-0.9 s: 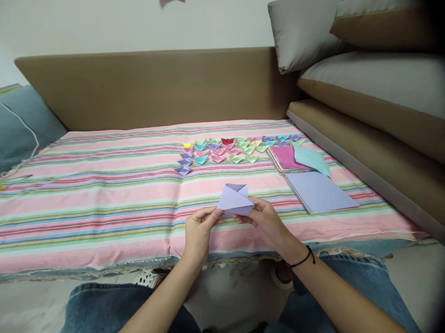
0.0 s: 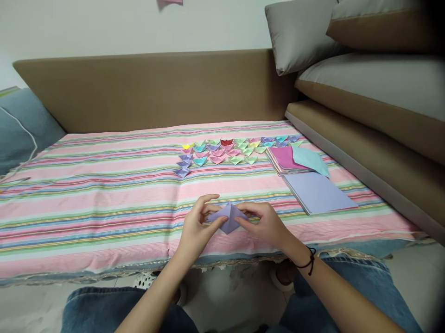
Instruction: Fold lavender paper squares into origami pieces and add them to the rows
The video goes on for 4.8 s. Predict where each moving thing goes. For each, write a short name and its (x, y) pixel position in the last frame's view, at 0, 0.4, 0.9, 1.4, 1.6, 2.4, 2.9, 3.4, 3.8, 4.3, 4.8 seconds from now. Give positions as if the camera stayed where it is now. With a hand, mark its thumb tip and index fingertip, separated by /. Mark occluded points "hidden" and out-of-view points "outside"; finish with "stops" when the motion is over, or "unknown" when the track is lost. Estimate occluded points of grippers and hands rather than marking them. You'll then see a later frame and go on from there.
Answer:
folded lavender paper: (229, 217) (230, 217) (229, 228) (232, 227) (232, 228) (232, 230) (231, 235) (227, 222) (234, 224) (227, 213) (230, 209)
left hand: (227, 217)/(218, 198) (227, 218)/(224, 208) (232, 224)/(231, 225) (231, 221)/(228, 221) (232, 220)/(227, 221) (230, 221)/(229, 211) (231, 219)/(229, 217) (218, 210)/(215, 205) (226, 220)/(215, 211) (216, 212)/(198, 206) (217, 211)/(198, 208)
right hand: (237, 218)/(229, 212) (238, 216)/(233, 207) (238, 215)/(235, 216) (239, 215)/(235, 213) (239, 215)/(234, 214) (236, 218)/(233, 213) (234, 221)/(231, 212) (227, 224)/(228, 226) (234, 225)/(241, 229) (243, 212)/(243, 215) (242, 209)/(242, 209)

